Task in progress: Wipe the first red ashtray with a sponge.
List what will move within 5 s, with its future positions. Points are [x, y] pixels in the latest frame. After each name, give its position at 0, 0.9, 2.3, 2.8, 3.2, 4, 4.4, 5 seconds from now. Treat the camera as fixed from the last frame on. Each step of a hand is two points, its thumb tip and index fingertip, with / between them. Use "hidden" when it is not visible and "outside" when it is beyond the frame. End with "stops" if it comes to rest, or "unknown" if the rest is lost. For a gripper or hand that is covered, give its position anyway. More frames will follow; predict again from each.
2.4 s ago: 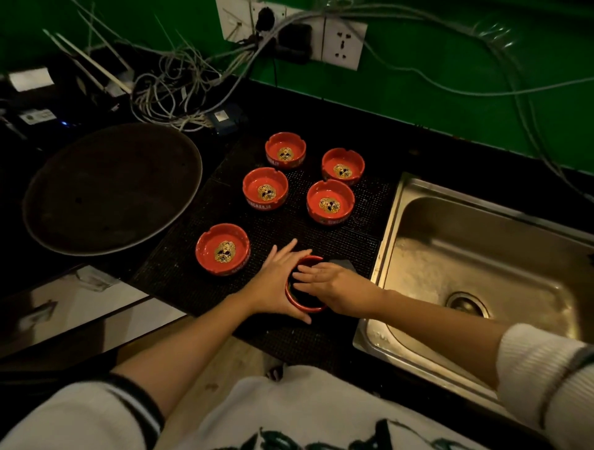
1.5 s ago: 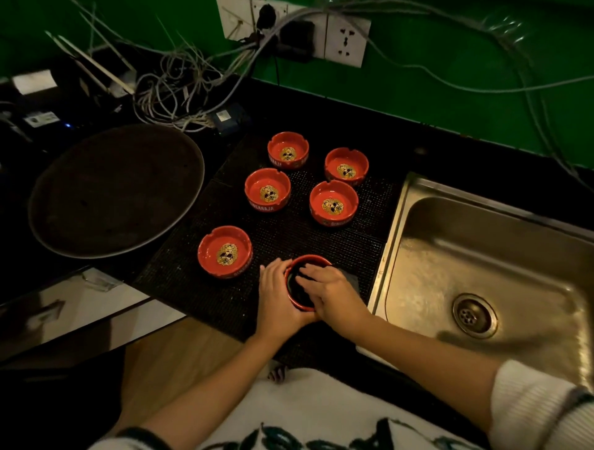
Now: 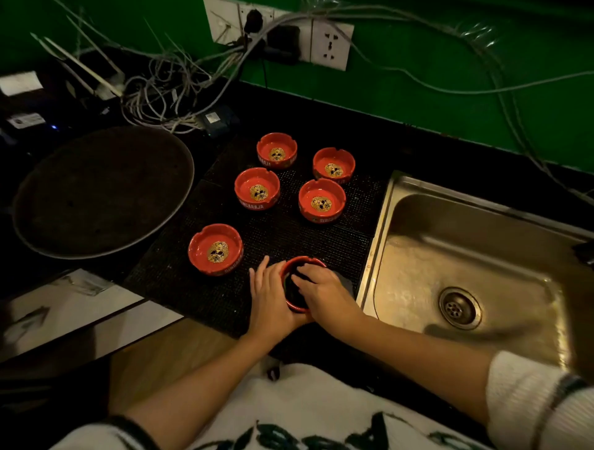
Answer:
red ashtray: [304, 284] [298, 272] [300, 271] [300, 282] [292, 282] [309, 261] [291, 261] [280, 279]
dark green sponge: [297, 287] [290, 276] [292, 282] [298, 289] [288, 290] [357, 265] [355, 263] [271, 279]
left hand: [321, 312]/[287, 265] [312, 297]/[282, 253] [314, 299]/[285, 252] [314, 320]/[285, 255] [294, 317]/[295, 255] [324, 285]/[311, 235] [304, 288]/[275, 240] [294, 306]/[259, 256]
right hand: [299, 299]/[292, 281] [291, 291]/[285, 269] [289, 295]/[280, 280] [300, 308]/[292, 285] [286, 294]/[278, 297] [335, 260]/[330, 246] [336, 261]/[333, 237] [271, 284]/[264, 264]

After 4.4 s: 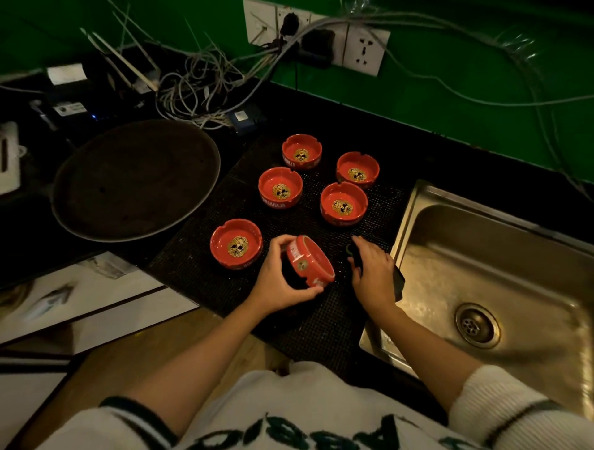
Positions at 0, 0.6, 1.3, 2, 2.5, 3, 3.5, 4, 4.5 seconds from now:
red ashtray: [310, 261] [297, 278] [299, 279] [315, 271] [312, 274] [317, 270] [320, 270] [318, 279] [295, 283]
dark green sponge: [373, 269] [288, 278] [314, 267] [308, 277] [308, 266] [301, 274] [304, 284] [355, 272] [353, 273]
left hand: [321, 289]/[295, 239] [308, 306]/[278, 253] [310, 308]/[280, 254] [317, 306]/[289, 247] [320, 296]/[296, 247] [310, 287]/[296, 248] [318, 295]/[297, 249] [333, 311]/[303, 259] [283, 313]/[308, 251]
right hand: [354, 265]/[352, 241] [289, 282]/[283, 261] [314, 279]/[314, 251] [312, 295]/[303, 266] [310, 276]/[306, 249] [307, 286]/[300, 258] [316, 300]/[300, 268] [349, 270]/[352, 254] [347, 274]/[349, 258]

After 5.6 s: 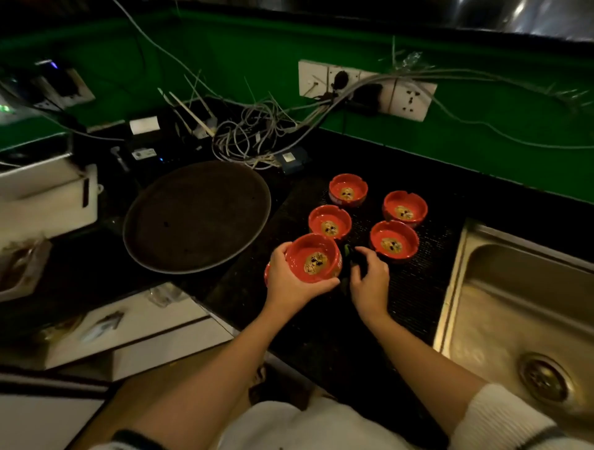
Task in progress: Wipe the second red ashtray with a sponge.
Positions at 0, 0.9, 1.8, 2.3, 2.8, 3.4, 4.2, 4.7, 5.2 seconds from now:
red ashtray: [313, 259] [244, 191] stops
red ashtray: [269, 274] [269, 274] [285, 273] [287, 273] [291, 275] [302, 275] stops
dark green sponge: [354, 261] [345, 257] [282, 279] [284, 273] [288, 275] [296, 276] [298, 278] [298, 275] [300, 272]
left hand: [335, 283]/[294, 243] [262, 201]/[229, 182] [291, 301]/[273, 256] [288, 300]/[288, 251] [297, 296]/[281, 258] [310, 306]/[290, 247] [313, 301]/[294, 259] [298, 301]/[312, 241] [301, 301]/[313, 248]
right hand: [356, 266]/[357, 248] [333, 263]/[353, 253] [288, 294]/[285, 274] [291, 281]/[285, 274] [280, 284]/[286, 271] [297, 281]/[297, 271] [295, 284]/[296, 275] [300, 278]/[295, 268] [301, 279]/[296, 272]

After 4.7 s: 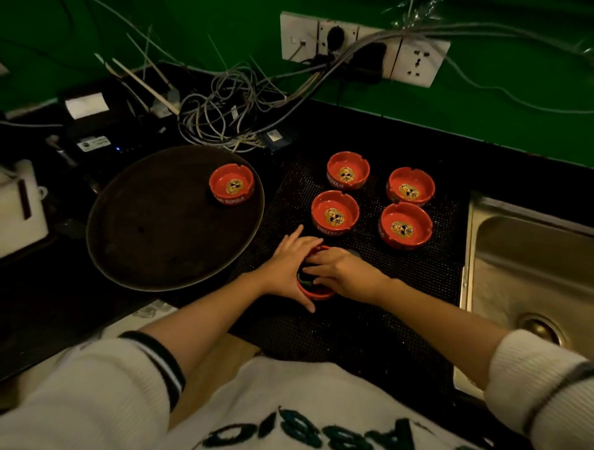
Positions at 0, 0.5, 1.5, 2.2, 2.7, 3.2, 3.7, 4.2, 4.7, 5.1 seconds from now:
red ashtray: [317, 273] [320, 274] [320, 281] [319, 281] [319, 280] [322, 282] [343, 274] [326, 283] [317, 285] [318, 284]
dark green sponge: [312, 276] [315, 274] [313, 280] [313, 278] [318, 276] [329, 274] [391, 284] [375, 280] [314, 294] [309, 293]
left hand: [318, 307]/[321, 236] [320, 305]/[323, 243] [335, 314]/[305, 251] [336, 314]/[307, 256] [317, 314]/[326, 252] [317, 317]/[324, 254] [356, 304]/[357, 251] [334, 318]/[317, 250] [320, 319]/[298, 257] [320, 318]/[297, 258]
right hand: [316, 280]/[308, 269] [317, 282]/[309, 273] [316, 301]/[314, 276] [317, 296]/[313, 279] [325, 291]/[320, 276] [343, 283]/[330, 270] [377, 291]/[386, 265] [370, 284]/[367, 266] [317, 313]/[308, 295] [312, 309]/[306, 292]

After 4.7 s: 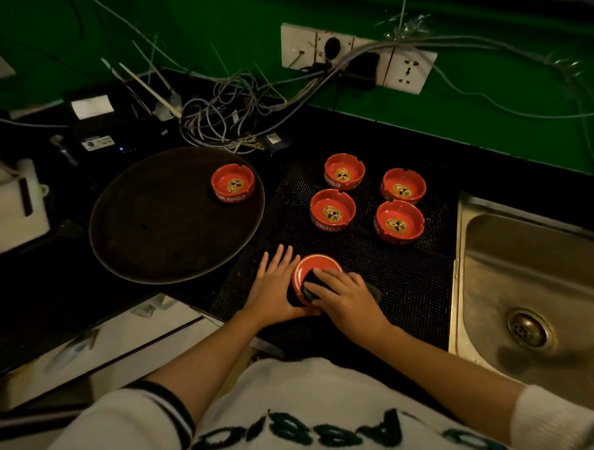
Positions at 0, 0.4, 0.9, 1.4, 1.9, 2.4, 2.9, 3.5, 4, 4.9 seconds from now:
red ashtray: [316, 279] [317, 279] [324, 272] [324, 273] [324, 273] [323, 274] [324, 274] [326, 276] [332, 266] [315, 279]
dark green sponge: [315, 285] [309, 285] [312, 280] [320, 282] [326, 285] [332, 278] [334, 278] [376, 267] stops
left hand: [320, 309]/[298, 251] [320, 309]/[297, 253] [329, 302]/[308, 248] [332, 301]/[308, 251] [332, 303]/[308, 250] [334, 303]/[309, 250] [334, 304]/[309, 250] [338, 308]/[309, 249] [333, 294]/[336, 237] [285, 277]/[347, 276]
right hand: [317, 303]/[308, 286] [313, 300]/[306, 284] [316, 291]/[310, 278] [325, 295]/[317, 280] [333, 299]/[323, 285] [338, 293]/[329, 279] [341, 292]/[331, 276] [376, 280]/[373, 260] [378, 279]/[379, 262] [378, 280]/[378, 263]

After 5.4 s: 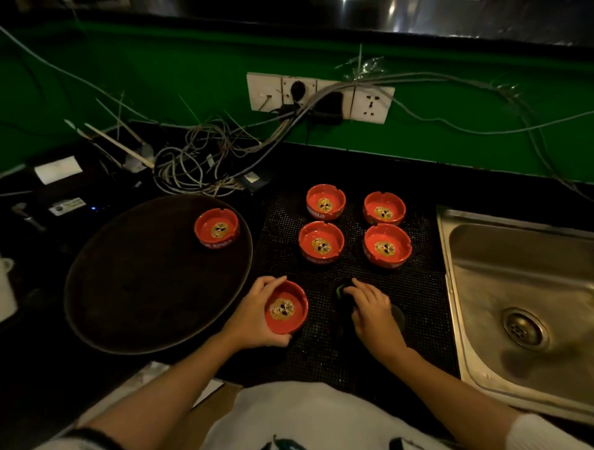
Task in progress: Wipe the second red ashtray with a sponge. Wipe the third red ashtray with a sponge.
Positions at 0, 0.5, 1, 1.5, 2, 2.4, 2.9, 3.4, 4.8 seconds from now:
red ashtray: [284, 307] [180, 231] [167, 214] stops
red ashtray: [321, 242] [321, 242] [321, 242] [321, 242] [320, 244] [322, 299] [315, 318] [315, 327] [318, 323]
dark green sponge: [348, 296] [282, 275] [288, 277] [356, 286] [389, 295] [329, 298] [311, 315] [309, 328] [315, 327]
left hand: [292, 340]/[287, 276] [205, 234]/[158, 219] [189, 213]/[143, 206] [272, 231]/[250, 206] [339, 262]/[304, 227] [330, 331]/[317, 267] [339, 341]/[302, 296] [331, 362]/[300, 290] [339, 353]/[295, 295]
right hand: [356, 313]/[346, 290] [286, 287]/[280, 273] [288, 296]/[288, 279] [364, 313]/[358, 281] [388, 316]/[389, 295] [339, 311]/[334, 273] [318, 334]/[315, 309] [315, 342]/[308, 319] [313, 337]/[306, 328]

